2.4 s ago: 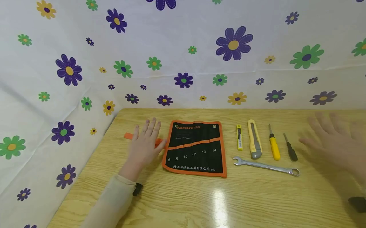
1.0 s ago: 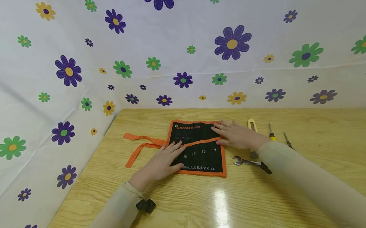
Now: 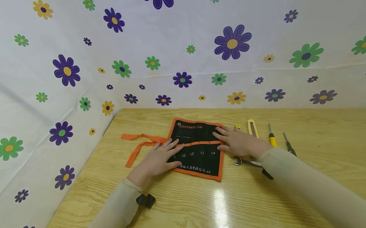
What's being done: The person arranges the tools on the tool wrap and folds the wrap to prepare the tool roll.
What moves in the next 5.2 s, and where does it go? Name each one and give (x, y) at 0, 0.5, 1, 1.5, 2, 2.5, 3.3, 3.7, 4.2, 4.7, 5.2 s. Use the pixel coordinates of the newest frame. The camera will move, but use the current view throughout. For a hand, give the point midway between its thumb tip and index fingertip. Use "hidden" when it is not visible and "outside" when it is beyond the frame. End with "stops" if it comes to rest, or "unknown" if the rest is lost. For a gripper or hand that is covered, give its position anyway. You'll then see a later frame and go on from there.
black tool wrap with orange trim: (195, 148) (195, 148) (193, 147) (191, 147) (188, 147) stops
right hand: (215, 140) (217, 145) (215, 154) (212, 163) (206, 174) (203, 180) unknown

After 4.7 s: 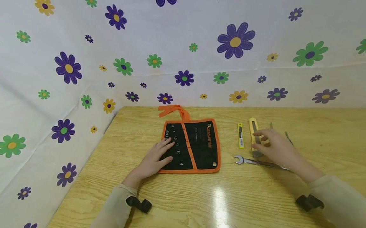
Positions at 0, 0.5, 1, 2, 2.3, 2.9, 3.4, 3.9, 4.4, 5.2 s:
yellow and gray utility knife: (255, 137) (255, 137) (255, 135) (258, 127) (251, 128) (226, 151) (220, 158) (216, 161) (208, 163) (206, 163)
right hand: (251, 140) (251, 137) (252, 138) (261, 127) (252, 128) (230, 149) (224, 155) (217, 161) (211, 163) (222, 162)

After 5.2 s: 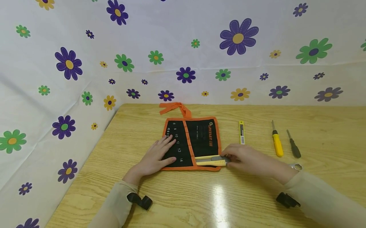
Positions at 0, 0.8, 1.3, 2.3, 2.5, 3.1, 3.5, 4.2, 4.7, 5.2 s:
yellow and gray utility knife: (207, 161) (202, 162) stops
silver combination wrench: (295, 167) (295, 167) (295, 167) (295, 167) (295, 167) (295, 167) (268, 162) (268, 161) (265, 160) (255, 151)
right hand: (223, 160) (212, 161) (205, 161) (228, 163) (243, 160) (287, 163) (289, 165) (293, 165) (289, 164) (275, 147)

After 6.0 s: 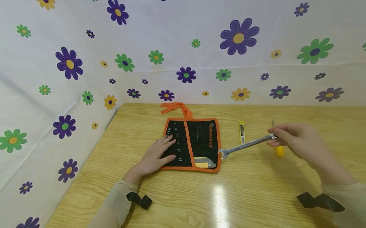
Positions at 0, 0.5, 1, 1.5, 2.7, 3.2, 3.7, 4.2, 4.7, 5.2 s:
silver combination wrench: (248, 144) (233, 144) (221, 146) (216, 147) (203, 151) (199, 151) stops
right hand: (269, 130) (254, 134) (242, 137) (235, 141) (220, 152) (209, 152) (207, 152) (212, 151) (233, 148) (251, 142)

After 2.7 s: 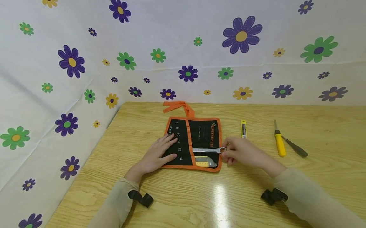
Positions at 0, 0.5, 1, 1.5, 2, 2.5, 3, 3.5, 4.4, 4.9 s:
black-handled screwdriver: (295, 148) (295, 148) (295, 148) (295, 148) (295, 148) (295, 147) (295, 147) (294, 147) (298, 137) (274, 136)
right hand: (222, 151) (210, 151) (208, 151) (214, 150) (235, 147) (253, 141) (278, 138) (292, 144) (298, 141) (274, 140)

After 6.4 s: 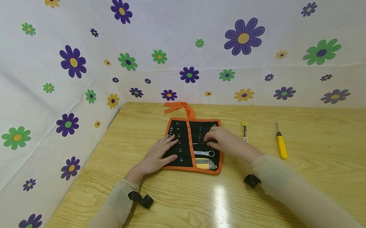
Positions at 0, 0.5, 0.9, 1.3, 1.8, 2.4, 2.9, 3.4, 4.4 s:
black-handled screwdriver: (204, 144) (197, 144) stops
small yellow blade case: (245, 133) (245, 133) (245, 133) (245, 133) (245, 133) (245, 133) (245, 133) (240, 135) (231, 131)
right hand: (206, 143) (198, 143) (196, 144) (200, 144) (198, 143) (218, 136) (241, 127) (243, 127) (245, 129)

